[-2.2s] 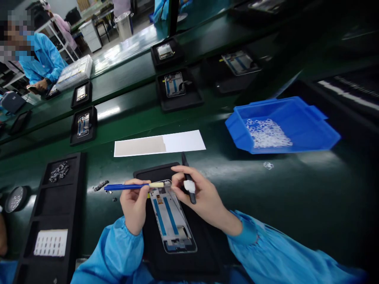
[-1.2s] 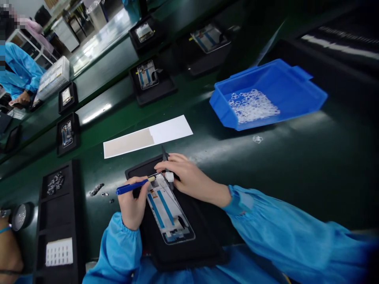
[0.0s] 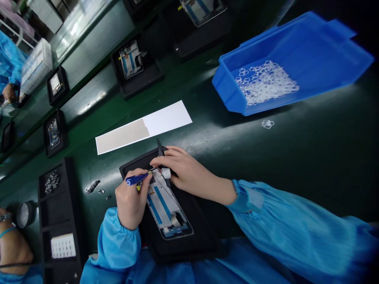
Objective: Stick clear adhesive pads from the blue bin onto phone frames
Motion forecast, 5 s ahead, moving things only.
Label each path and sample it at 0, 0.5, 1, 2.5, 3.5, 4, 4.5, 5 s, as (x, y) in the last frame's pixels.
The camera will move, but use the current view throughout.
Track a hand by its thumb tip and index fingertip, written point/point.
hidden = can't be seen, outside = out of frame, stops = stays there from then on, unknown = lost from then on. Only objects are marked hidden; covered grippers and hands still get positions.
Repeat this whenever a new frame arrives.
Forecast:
blue pen tool with cream tip: (138, 178) (97, 185) (162, 186) (137, 155) (147, 160) (154, 161) (154, 161) (140, 179)
black tweezers with white wrap: (164, 164) (162, 164) (189, 140) (177, 161) (170, 163) (172, 166) (167, 168) (178, 167)
left hand: (148, 175)/(146, 172) (115, 178)/(119, 179) (145, 189)/(151, 174) (139, 160)/(142, 163) (147, 170)/(147, 173) (148, 170)/(149, 170) (148, 169)/(148, 167) (137, 188)/(135, 175)
right hand: (171, 168)/(150, 166) (167, 168)/(150, 167) (177, 134)/(166, 131) (158, 161)/(167, 164) (153, 164)/(162, 169) (156, 168)/(162, 172) (153, 170)/(162, 174) (158, 168)/(162, 170)

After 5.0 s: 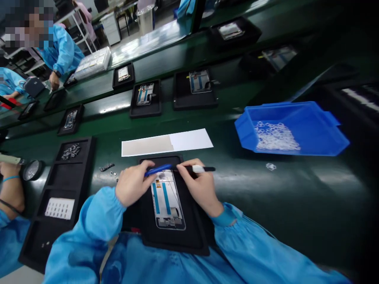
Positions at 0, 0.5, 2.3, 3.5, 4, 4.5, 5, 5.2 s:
blue pen tool with cream tip: (157, 170) (131, 225) (129, 232) (114, 176) (106, 171) (120, 169) (123, 176) (124, 175)
black tweezers with white wrap: (195, 169) (208, 170) hidden (168, 153) (166, 175) (170, 178) stops
black tray with phone frame: (170, 205) (170, 201) (78, 113) stops
black tray with phone frame: (146, 98) (146, 98) (156, 167) (163, 196) stops
left hand: (153, 175)/(153, 166) (141, 220)/(134, 197) (129, 213)/(135, 203) (115, 175)/(116, 172) (122, 174)/(120, 174) (130, 163)/(135, 175) (131, 171)/(136, 181) (133, 173)/(135, 173)
right hand: (178, 164)/(180, 169) (198, 159)/(189, 154) unknown

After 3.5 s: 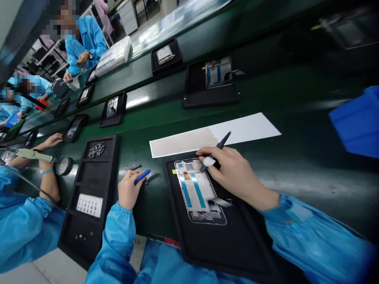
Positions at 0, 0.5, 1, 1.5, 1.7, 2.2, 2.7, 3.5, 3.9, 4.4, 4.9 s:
blue pen tool with cream tip: (141, 177) (135, 174) (155, 175) (160, 185) (161, 182) (163, 178) (165, 178) (164, 176) (155, 174) (164, 175) (163, 171)
black tweezers with white wrap: (213, 155) (218, 186) (227, 193) (222, 192) (226, 192) (230, 193) (229, 194) (230, 192) outside (216, 158) (213, 158)
left hand: (142, 177)/(143, 173) (154, 179)/(151, 179) (169, 169)/(172, 182) (171, 179)/(176, 191) (174, 182)/(173, 181) (173, 180)/(168, 177) (176, 178)/(168, 176) (175, 177)/(169, 175) (165, 174)/(159, 171) (179, 175)/(173, 172) (178, 171)/(175, 169)
right hand: (209, 160)/(198, 155) (199, 181)/(196, 172) (197, 190)/(202, 180) (197, 189)/(202, 182) (200, 188)/(204, 179) (205, 191)/(206, 183) (209, 191)/(209, 183) (213, 192)/(214, 185) outside (216, 167)/(199, 160) (210, 166)/(197, 152)

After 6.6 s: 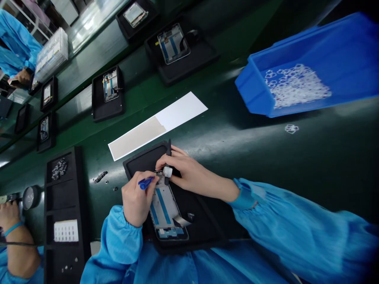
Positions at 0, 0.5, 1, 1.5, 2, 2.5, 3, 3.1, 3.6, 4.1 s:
blue pen tool with cream tip: (147, 181) (139, 172) (160, 194) (167, 194) (172, 199) (164, 142) (165, 143) (163, 142) (151, 161) (152, 161)
black tweezers with white wrap: (168, 165) (167, 167) (179, 160) (195, 149) (197, 124) (182, 108) (180, 113) (189, 111) (181, 168) (179, 168)
left hand: (155, 178)/(155, 176) (151, 173)/(151, 173) (143, 189)/(151, 179) (146, 185)/(153, 176) (153, 188)/(155, 182) (150, 139)/(162, 130) (148, 140)/(163, 131) (146, 141)/(158, 131) (153, 170)/(152, 174) (153, 171)/(152, 174)
right hand: (168, 171)/(160, 173) (167, 170)/(160, 172) (169, 156)/(165, 157) (184, 142)/(171, 138) (182, 123)/(181, 125) (167, 111)/(172, 114) (166, 114)/(174, 117) (172, 113)/(180, 119) (163, 168)/(169, 174) (162, 167)/(170, 173)

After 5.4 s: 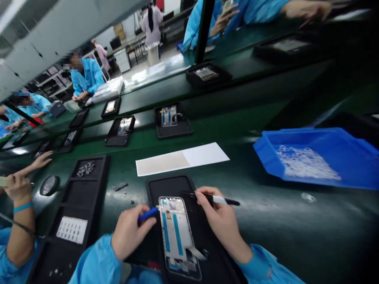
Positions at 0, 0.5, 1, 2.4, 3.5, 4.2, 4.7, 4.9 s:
blue pen tool with cream tip: (149, 214) (143, 243) (61, 159) (111, 136) (188, 277) (123, 191) (134, 197) (140, 197)
black tweezers with white wrap: (214, 199) (231, 202) (233, 196) (223, 184) (207, 188) (208, 189) (184, 212) (184, 210)
black tray with phone frame: (182, 234) (178, 210) (87, 144) (77, 143) stops
black tray with phone frame: (120, 131) (120, 131) (120, 131) (135, 131) (191, 234) stops
left hand: (153, 219)/(153, 216) (157, 250)/(148, 217) (72, 158)/(74, 156) (119, 138)/(116, 143) (186, 255)/(182, 242) (124, 195)/(125, 194) (155, 204)/(149, 205) (163, 204)/(154, 205)
right hand: (198, 191)/(196, 194) (210, 188)/(208, 188) (212, 185)/(208, 182) (214, 171)/(203, 166) (201, 183)/(195, 174) (198, 181)/(196, 174) (166, 206)/(164, 198) (164, 207)/(164, 198)

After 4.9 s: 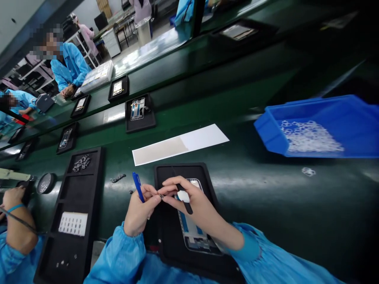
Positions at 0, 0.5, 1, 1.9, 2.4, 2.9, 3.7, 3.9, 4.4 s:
blue pen tool with cream tip: (139, 188) (125, 208) (130, 203) (138, 194) (140, 194) (136, 195) (169, 179) (175, 176) (180, 177)
black tweezers with white wrap: (184, 197) (186, 197) (188, 197) (190, 194) (188, 194) outside (210, 175) stops
left hand: (162, 193)/(153, 195) (123, 202)/(144, 205) unknown
right hand: (163, 196)/(162, 186) (165, 193)/(167, 184) (165, 194)/(167, 185) (169, 194)/(169, 182) (171, 195)/(167, 179) (301, 135)/(324, 117) (208, 176)/(196, 171) (207, 177)/(195, 171) (211, 178)/(196, 173)

